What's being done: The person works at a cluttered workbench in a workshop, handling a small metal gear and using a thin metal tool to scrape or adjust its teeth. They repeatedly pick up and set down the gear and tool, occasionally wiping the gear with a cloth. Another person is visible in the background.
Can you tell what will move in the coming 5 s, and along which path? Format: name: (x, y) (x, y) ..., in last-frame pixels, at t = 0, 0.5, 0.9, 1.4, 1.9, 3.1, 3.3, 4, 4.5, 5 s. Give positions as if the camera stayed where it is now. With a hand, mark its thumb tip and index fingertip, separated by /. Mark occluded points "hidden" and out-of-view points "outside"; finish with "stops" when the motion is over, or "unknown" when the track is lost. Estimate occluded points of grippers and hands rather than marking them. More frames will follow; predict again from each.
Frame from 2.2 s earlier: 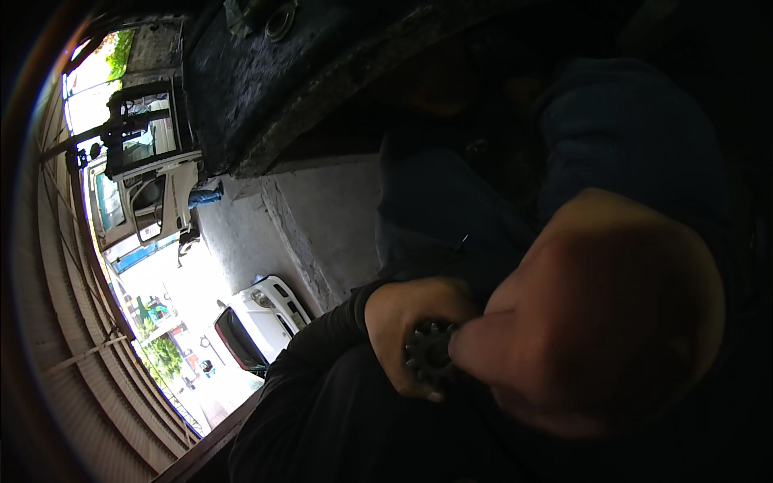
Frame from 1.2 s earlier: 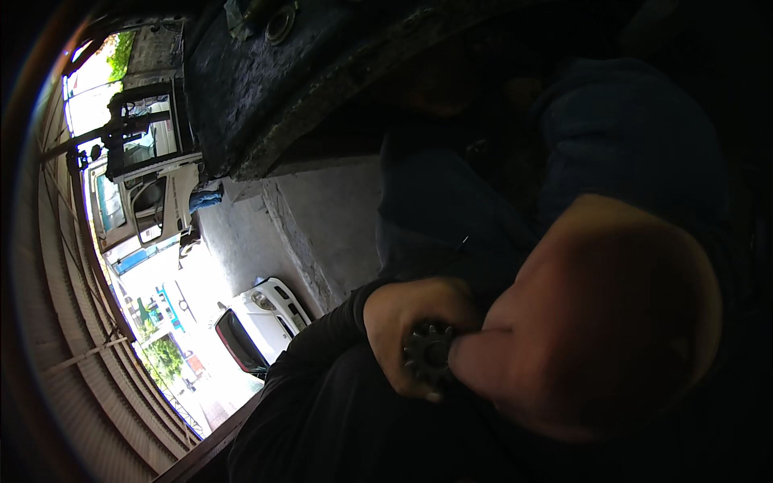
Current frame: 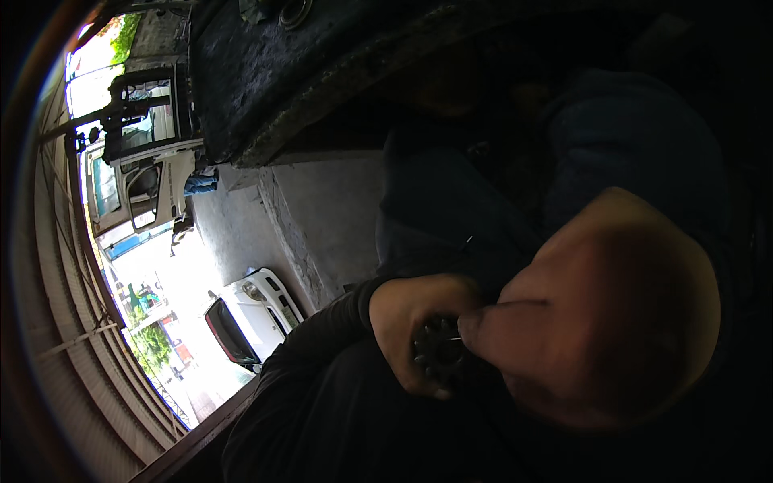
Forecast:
left hand: (437, 395)/(471, 366) (433, 395)/(460, 370) (432, 389)/(465, 364) (425, 392)/(454, 366) (428, 391)/(459, 366) (429, 396)/(461, 370) (432, 395)/(465, 368) (432, 395)/(467, 367) (433, 394)/(463, 368) (434, 395)/(457, 370)

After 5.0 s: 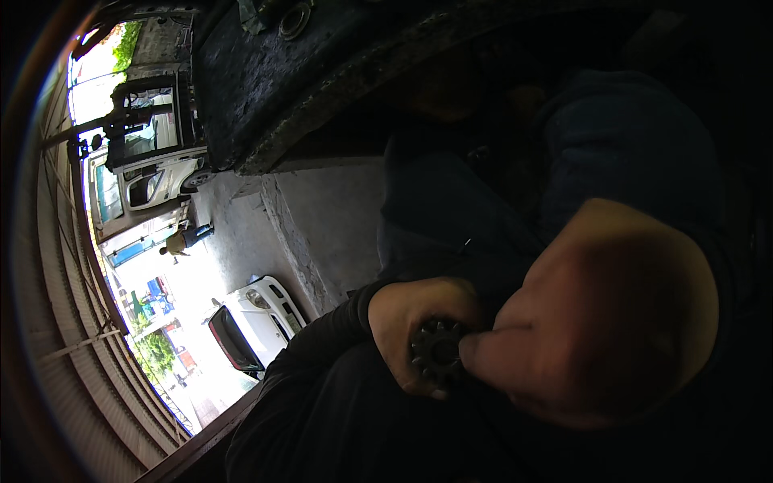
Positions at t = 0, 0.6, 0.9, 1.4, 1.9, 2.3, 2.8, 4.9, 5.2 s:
left hand: (434, 396)/(457, 371) (434, 395)/(462, 369) (436, 394)/(459, 367) (435, 396)/(457, 370) (430, 397)/(459, 370) (436, 395)/(466, 366) (435, 397)/(473, 368) (432, 398)/(465, 367) (432, 397)/(464, 367)
right hand: (497, 349)/(483, 344) (494, 341)/(487, 336) (485, 343)/(477, 331) (486, 344)/(465, 341) (494, 342)/(483, 341) (486, 347)/(480, 348) (491, 345)/(484, 340) (497, 362)/(471, 352) (495, 360)/(476, 348)

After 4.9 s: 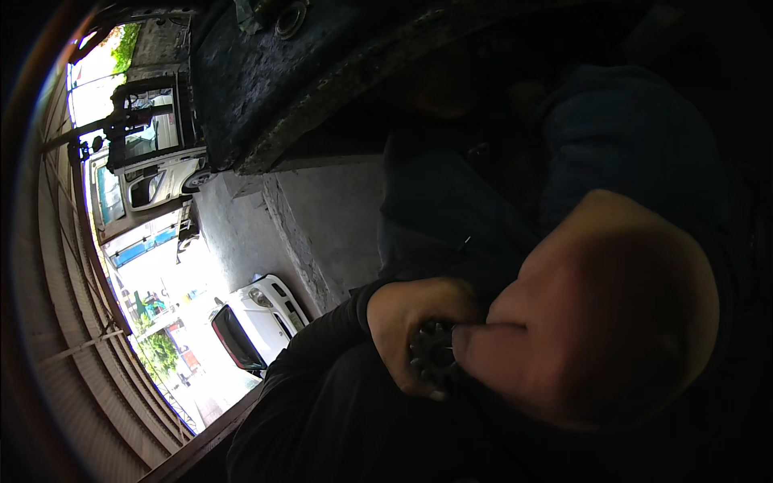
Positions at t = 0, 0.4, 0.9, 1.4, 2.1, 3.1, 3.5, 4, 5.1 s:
thin metal pick tool: (448, 348) (457, 365) (454, 357) (451, 350) (455, 350) (451, 347) hidden hidden hidden
right hand: (499, 366)/(472, 355) (497, 363)/(477, 351) (490, 365)/(473, 346) (501, 358)/(480, 345) (483, 371)/(472, 353) (542, 367)/(511, 351) (502, 369)/(484, 351) (503, 377)/(481, 358) (515, 344)/(511, 339)

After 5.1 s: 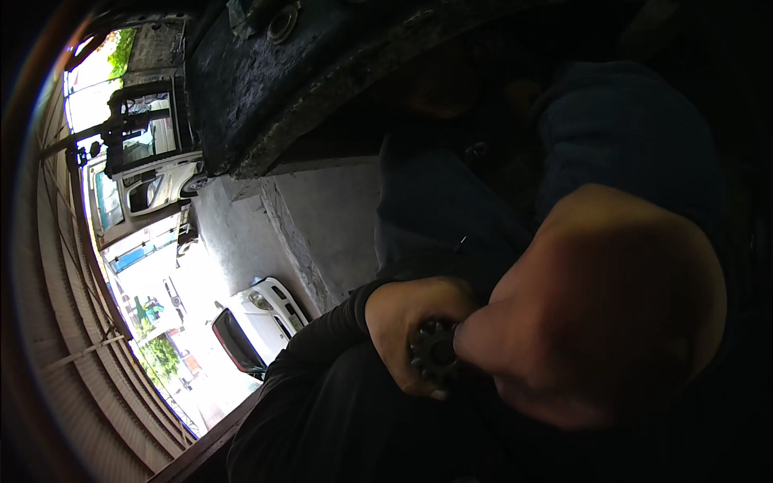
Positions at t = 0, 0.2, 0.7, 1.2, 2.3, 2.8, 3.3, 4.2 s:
right hand: (510, 341)/(506, 336) (511, 344)/(513, 338) (510, 347)/(516, 344) (516, 338)/(526, 338) (517, 340)/(534, 343) (491, 351)/(498, 351) (519, 335)/(514, 352) (513, 343)/(513, 362)

